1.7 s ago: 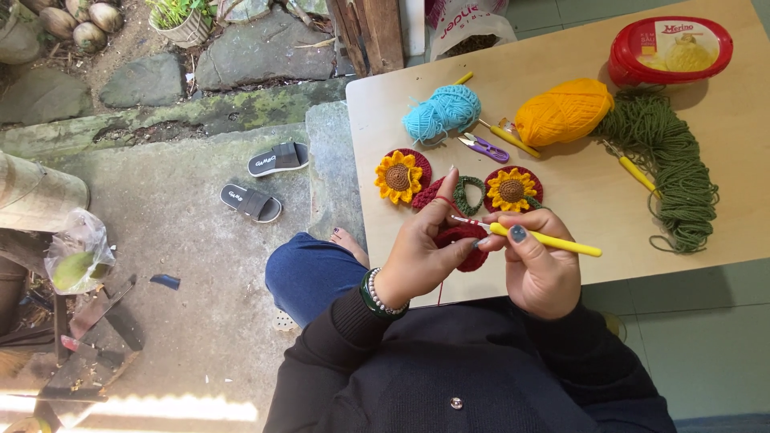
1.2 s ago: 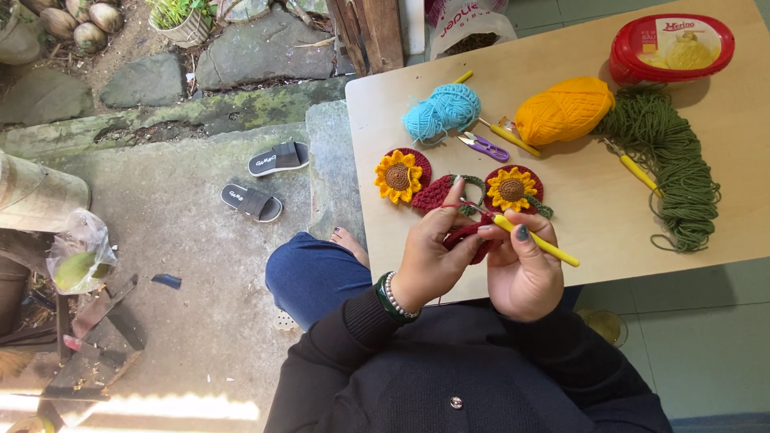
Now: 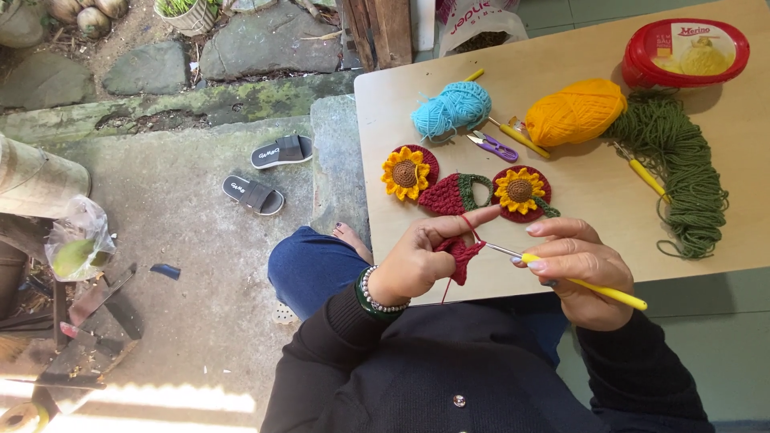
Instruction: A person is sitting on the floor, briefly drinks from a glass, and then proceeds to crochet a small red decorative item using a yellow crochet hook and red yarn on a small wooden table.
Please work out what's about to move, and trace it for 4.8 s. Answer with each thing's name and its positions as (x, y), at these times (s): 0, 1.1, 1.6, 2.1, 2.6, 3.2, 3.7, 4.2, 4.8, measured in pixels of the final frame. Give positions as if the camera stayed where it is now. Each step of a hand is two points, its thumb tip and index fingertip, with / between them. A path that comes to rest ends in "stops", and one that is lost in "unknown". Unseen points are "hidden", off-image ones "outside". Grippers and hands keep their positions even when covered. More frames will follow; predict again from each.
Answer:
yellow crochet hook: (565, 275) (529, 231) (543, 236) (541, 242) (551, 231) (528, 250) (531, 224) (552, 231) (544, 272)
red crochet piece in progress: (461, 256) (475, 237) (473, 240) (471, 245) (482, 244) (473, 247) (479, 239) (473, 257) (470, 241)
left hand: (448, 270)/(489, 228) (486, 230)/(480, 184) (480, 232)/(469, 188) (478, 239)/(466, 189) (484, 243)/(474, 191) (482, 244)/(467, 177) (488, 237)/(486, 197) (478, 261)/(488, 218) (475, 242)/(480, 196)
right hand: (546, 276)/(536, 272) (532, 226)/(518, 211) (541, 230)/(529, 214) (535, 238)/(523, 223) (548, 230)/(535, 213) (510, 245)/(507, 230) (529, 223)/(524, 207) (540, 237)/(520, 235) (513, 253)/(505, 245)

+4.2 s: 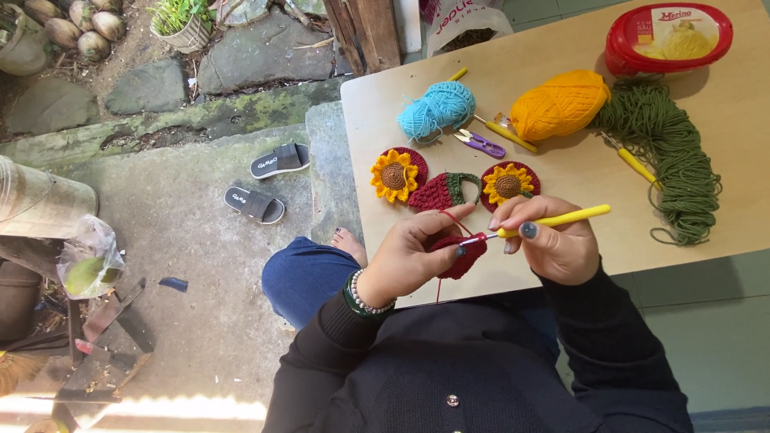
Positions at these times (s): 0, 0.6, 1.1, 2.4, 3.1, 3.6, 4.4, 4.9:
yellow crochet hook: (537, 224) (528, 265) (485, 273) (539, 205) (523, 213) (540, 208) (522, 213) (513, 217)
red crochet piece in progress: (460, 254) (456, 238) (451, 247) (475, 222) (471, 228) (479, 222) (466, 234) (459, 230)
left hand: (465, 258)/(473, 215) (461, 239)/(463, 193) (454, 248)/(468, 201) (475, 227)/(475, 207) (471, 227)/(462, 169) (468, 237)/(469, 179) (467, 223)/(450, 170) (456, 221)/(427, 160)
right hand: (525, 230)/(506, 229) (497, 248)/(489, 240) (477, 271)/(462, 264) (534, 200)/(520, 193) (518, 209)/(505, 196) (525, 205)/(510, 194) (515, 210)/(500, 198) (504, 213)/(489, 201)

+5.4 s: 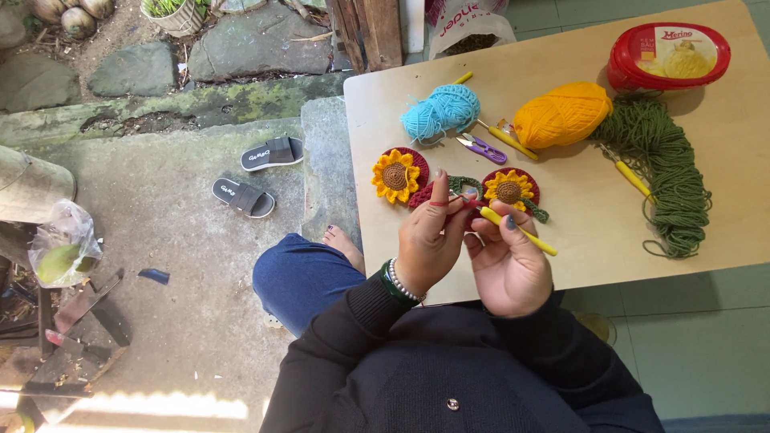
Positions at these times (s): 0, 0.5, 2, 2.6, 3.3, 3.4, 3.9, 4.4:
yellow crochet hook: (509, 226) (540, 244) (532, 225) (528, 225) (508, 226) (509, 223) (505, 226) (525, 251)
red crochet piece in progress: (467, 216) (468, 243) (471, 240) (470, 244) (464, 232) (464, 226) (458, 237) (446, 248)
left hand: (466, 206)/(444, 170) (471, 240)/(455, 176) (476, 233)/(469, 186) (474, 236)/(468, 184) (466, 220)/(444, 171) (467, 217)/(444, 171) (468, 226)/(458, 175) (456, 254)/(460, 192)
right hand: (506, 221)/(497, 205) (520, 249)/(515, 238) (526, 222)/(516, 213) (523, 219)/(510, 210) (504, 218)/(498, 207) (503, 216)/(497, 205) (502, 223)/(497, 210) (503, 253)/(500, 245)

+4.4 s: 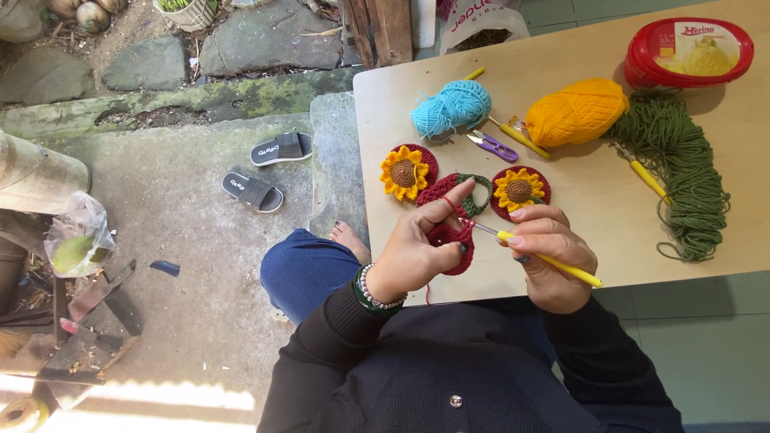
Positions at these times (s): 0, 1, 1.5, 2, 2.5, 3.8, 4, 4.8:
yellow crochet hook: (534, 251) (531, 241) (530, 227) (537, 226) (534, 246) (555, 260) (507, 274) (549, 293)
red crochet piece in progress: (454, 247) (456, 231) (472, 231) (474, 233) (475, 239) (471, 241) (478, 242) (472, 236)
left hand: (464, 253)/(469, 190) (469, 231)/(472, 189) (479, 235)/(476, 191) (473, 236)/(473, 190) (479, 241)/(477, 186) (473, 244)/(487, 220) (479, 244)/(483, 217) (462, 233)/(483, 216)
right hand: (511, 253)/(509, 245) (525, 242)/(514, 233) (527, 225)/(519, 209) (532, 224)/(524, 207) (516, 239)/(513, 222) (524, 249)/(518, 244) (491, 259)/(488, 249) (519, 285)/(515, 278)

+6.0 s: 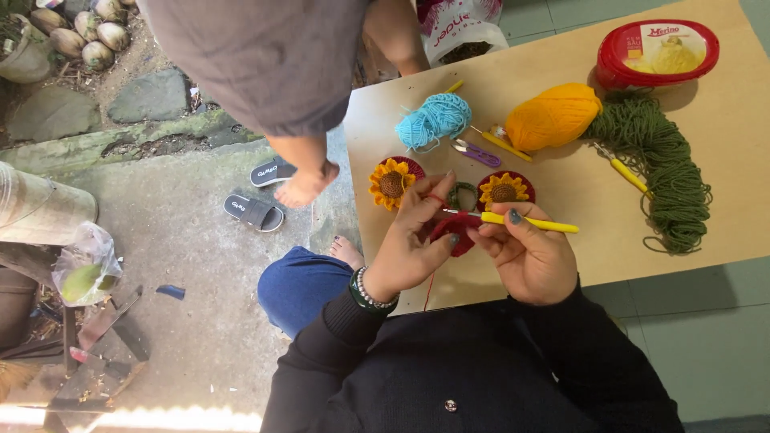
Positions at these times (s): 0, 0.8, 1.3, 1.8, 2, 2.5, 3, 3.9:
yellow crochet hook: (513, 221) (504, 214) (505, 222) (502, 229) (497, 233) (515, 238) (538, 254) (500, 236)
red crochet piece in progress: (456, 233) (451, 227) (451, 246) (453, 241) (451, 225) (455, 244) (448, 261) (456, 250)
left hand: (455, 233)/(451, 177) (453, 216)/(435, 164) (453, 230)/(442, 174) (456, 230)/(436, 176) (453, 218)/(426, 176) (457, 243)/(437, 183) (457, 262)/(456, 200) (462, 241)/(439, 176)
right hand: (510, 216)/(494, 208) (504, 209)/(490, 199) (504, 216)/(489, 211) (501, 221)/(488, 215) (493, 225)/(484, 213) (499, 242)/(489, 233) (516, 261)/(506, 253) (495, 229)/(482, 226)

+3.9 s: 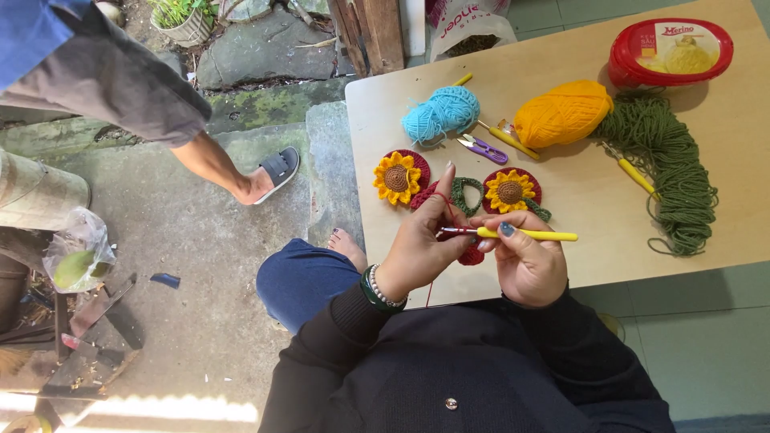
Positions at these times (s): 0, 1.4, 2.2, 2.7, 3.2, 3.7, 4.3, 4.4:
yellow crochet hook: (510, 233) (549, 254) (572, 264) (526, 236) stops
red crochet piece in progress: (464, 247) (457, 261) (455, 259) (467, 239) (469, 244) stops
left hand: (471, 237)/(449, 171) (478, 266)/(479, 190) (460, 260)/(490, 213) (476, 241)/(464, 180) (484, 242)/(480, 190) (474, 243)/(469, 191) (473, 242)/(466, 185) (480, 243)/(474, 182)
right hand: (506, 226)/(491, 223) (534, 256)/(529, 250) (557, 270)/(545, 265) (519, 230)/(511, 220) (516, 230)/(510, 214) (518, 229)/(509, 213) (521, 234)/(509, 216) (517, 235)/(504, 218)

